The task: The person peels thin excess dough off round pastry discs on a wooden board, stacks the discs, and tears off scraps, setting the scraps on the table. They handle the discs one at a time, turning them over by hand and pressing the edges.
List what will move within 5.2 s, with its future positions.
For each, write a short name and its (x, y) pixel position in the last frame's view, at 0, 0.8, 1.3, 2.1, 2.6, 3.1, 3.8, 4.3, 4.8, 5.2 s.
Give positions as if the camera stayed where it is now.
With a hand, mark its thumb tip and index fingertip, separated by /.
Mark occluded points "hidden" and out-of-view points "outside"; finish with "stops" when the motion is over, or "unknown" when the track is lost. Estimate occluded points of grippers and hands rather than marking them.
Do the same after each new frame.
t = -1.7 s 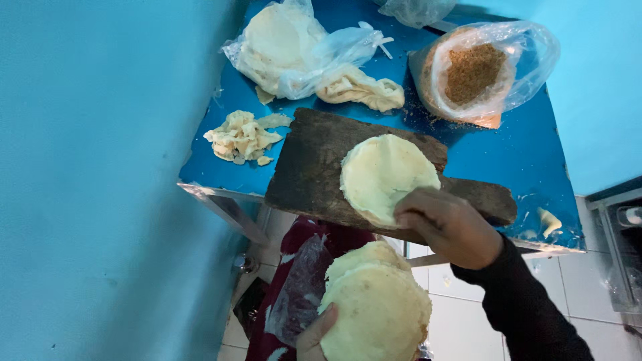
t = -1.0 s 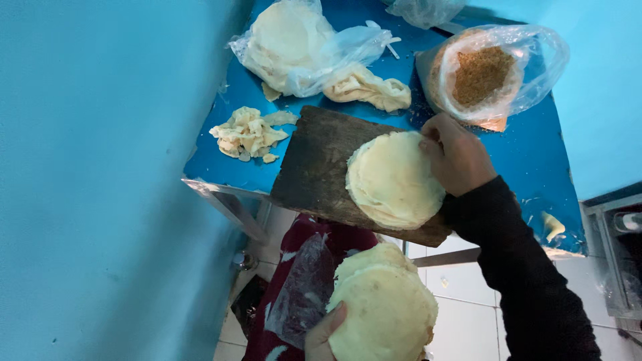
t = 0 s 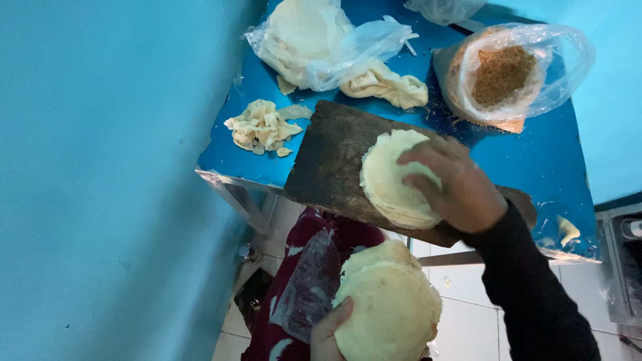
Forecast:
thick stack of round pastry wrappers: (387, 303) (381, 276) (363, 249) (353, 239) (355, 237) (364, 233) (326, 211) (331, 133) stops
thin bunch of round pastry wrappers: hidden hidden hidden hidden hidden hidden (355, 284) (357, 285) (372, 277) (364, 259)
left hand: (341, 292)/(398, 280) (319, 290)/(385, 278) (315, 258)/(358, 231) (310, 256)/(352, 237) (306, 257)/(356, 235) (316, 260)/(361, 239) (290, 221)/(317, 203) (353, 222)/(371, 215) (337, 256)/(373, 253) (336, 254)/(368, 244)
right hand: (409, 179)/(402, 165) outside/(384, 318) (391, 245)/(390, 223) (377, 249)/(374, 236) (374, 273)/(364, 255) (366, 302)/(346, 276) (394, 286)/(381, 269) (400, 294)/(380, 277) (389, 275)/(383, 254) (394, 341)/(386, 312)

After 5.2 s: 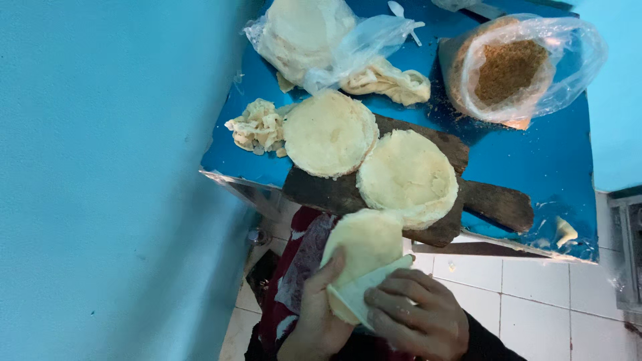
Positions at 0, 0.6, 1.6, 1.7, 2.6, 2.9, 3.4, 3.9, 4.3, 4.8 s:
thin bunch of round pastry wrappers: (361, 256) (328, 260) (356, 278) (358, 278) (364, 255) (360, 256) (362, 273) (349, 284) (344, 278) (330, 280)
single round pastry wrapper: (371, 286) (489, 225) (407, 178) stops
single round pastry wrapper: hidden hidden hidden hidden hidden (386, 281) (384, 279) (370, 286) (370, 276) (398, 282)
left hand: (334, 250)/(366, 240) (296, 247)/(309, 231) (332, 262)/(348, 252) (333, 262)/(349, 253) (357, 274)/(371, 240) (359, 283)/(357, 238) (351, 280)/(360, 252) (352, 283)/(358, 268) (342, 274)/(350, 268) (308, 270)/(322, 260)
right hand: (385, 336)/(378, 310) (499, 191)/(488, 186) (446, 172)/(454, 138) (421, 198)/(421, 169) (386, 295)/(383, 282) (400, 264)/(394, 256) (395, 276)/(392, 261) (380, 295)/(375, 281) (371, 289)/(373, 258) (415, 303)/(404, 285)

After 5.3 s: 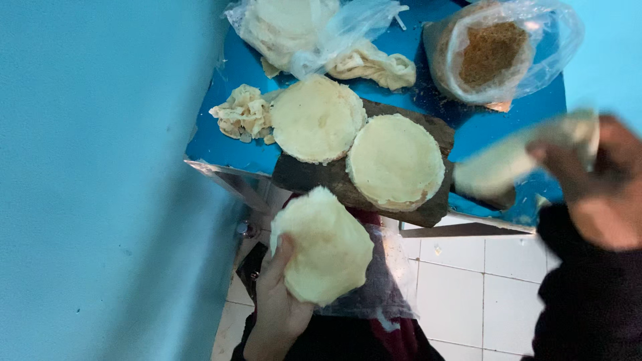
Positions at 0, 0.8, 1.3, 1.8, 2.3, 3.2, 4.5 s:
thin bunch of round pastry wrappers: (322, 247) (308, 113) (308, 113) (308, 113) (308, 113) (308, 113) (344, 126)
single round pastry wrapper: (517, 155) (432, 143) (434, 108) (402, 151) (399, 158) (405, 144) (405, 144)
left hand: (282, 235)/(309, 218) (394, 171)/(384, 121) (389, 98)/(403, 87) (357, 180)/(362, 176) (371, 197)/(367, 192) (339, 175)/(351, 149) (331, 168)/(347, 151)
right hand: (537, 154)/(544, 148) (439, 154)/(425, 130) (454, 117)/(449, 100) (428, 186)/(423, 177) (420, 206)/(416, 194) (403, 159)/(395, 141) (358, 177)/(353, 170)

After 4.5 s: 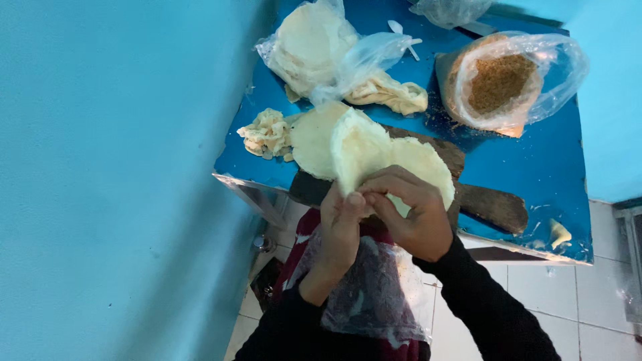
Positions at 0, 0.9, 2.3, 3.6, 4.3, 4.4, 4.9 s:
thin bunch of round pastry wrappers: (358, 150) (376, 179) (356, 186) (354, 200) (360, 198) (357, 207) (362, 219)
left hand: (346, 188)/(362, 173) (368, 206)/(369, 185) (355, 209)/(349, 199) (342, 206)/(344, 192) (361, 207)/(355, 189) (347, 199)/(350, 190) (352, 212)/(356, 201)
right hand: (372, 198)/(366, 191) (381, 205)/(382, 195) (400, 202)/(395, 200) (398, 185)/(398, 180) (377, 204)/(378, 196) (387, 195)/(389, 188) (384, 202)/(391, 190)

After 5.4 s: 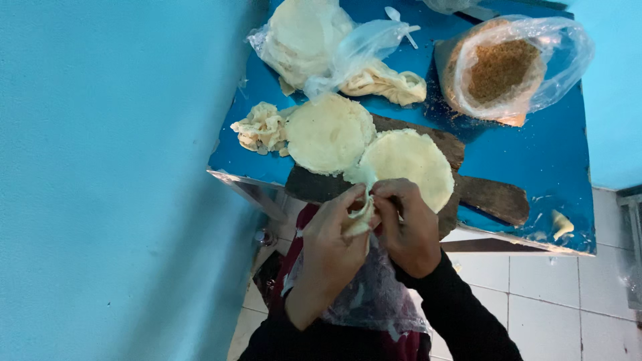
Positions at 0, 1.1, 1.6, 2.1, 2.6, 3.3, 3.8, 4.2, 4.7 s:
thin bunch of round pastry wrappers: (359, 204) (345, 209) (337, 223) (318, 205) (278, 196) (297, 201) (299, 203) (297, 203) (366, 242)
single round pastry wrapper: hidden (369, 201) (376, 207) (412, 205) (437, 131) (407, 181) (404, 186) (406, 175) (407, 175)
left hand: (366, 217)/(357, 190) (341, 207)/(338, 196) (327, 214)/(330, 203) (279, 204)/(276, 187) (241, 199)/(242, 175) (267, 199)/(268, 179) (270, 201)/(270, 180) (267, 200)/(266, 179) (370, 206)/(363, 176)
right hand: (379, 198)/(383, 191) (379, 203)/(376, 193) (356, 230)/(369, 196) (437, 175)/(433, 172) (423, 155)/(432, 135) (436, 177)/(432, 151) (411, 153)/(413, 143) (422, 141)/(422, 124) (450, 200)/(441, 184)

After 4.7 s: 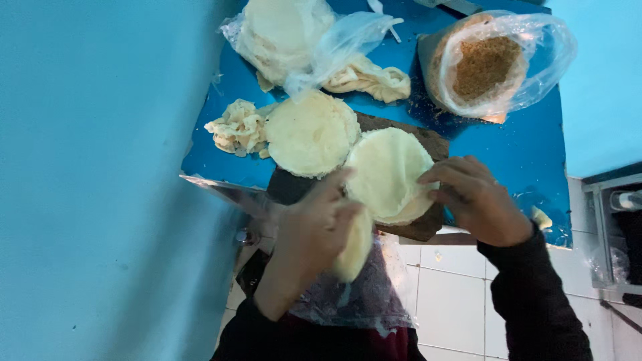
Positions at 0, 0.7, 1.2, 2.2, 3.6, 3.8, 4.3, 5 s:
thin bunch of round pastry wrappers: (351, 244) (348, 263) (347, 263) (341, 260) (344, 241) (345, 239) (354, 239) (356, 203)
left hand: (354, 207)/(347, 176) (377, 216)/(369, 206) (374, 216)/(367, 204) (362, 211)/(356, 199) (353, 174)/(344, 179) (350, 171)/(340, 176) (324, 194)/(339, 196) (330, 238)/(359, 213)
right hand: (433, 197)/(425, 181) (419, 195)/(416, 188) (449, 192)/(443, 180) (377, 147)/(377, 141) (398, 165)/(394, 149) (396, 168)/(390, 151) (369, 229)/(366, 195) (353, 261)/(368, 234)

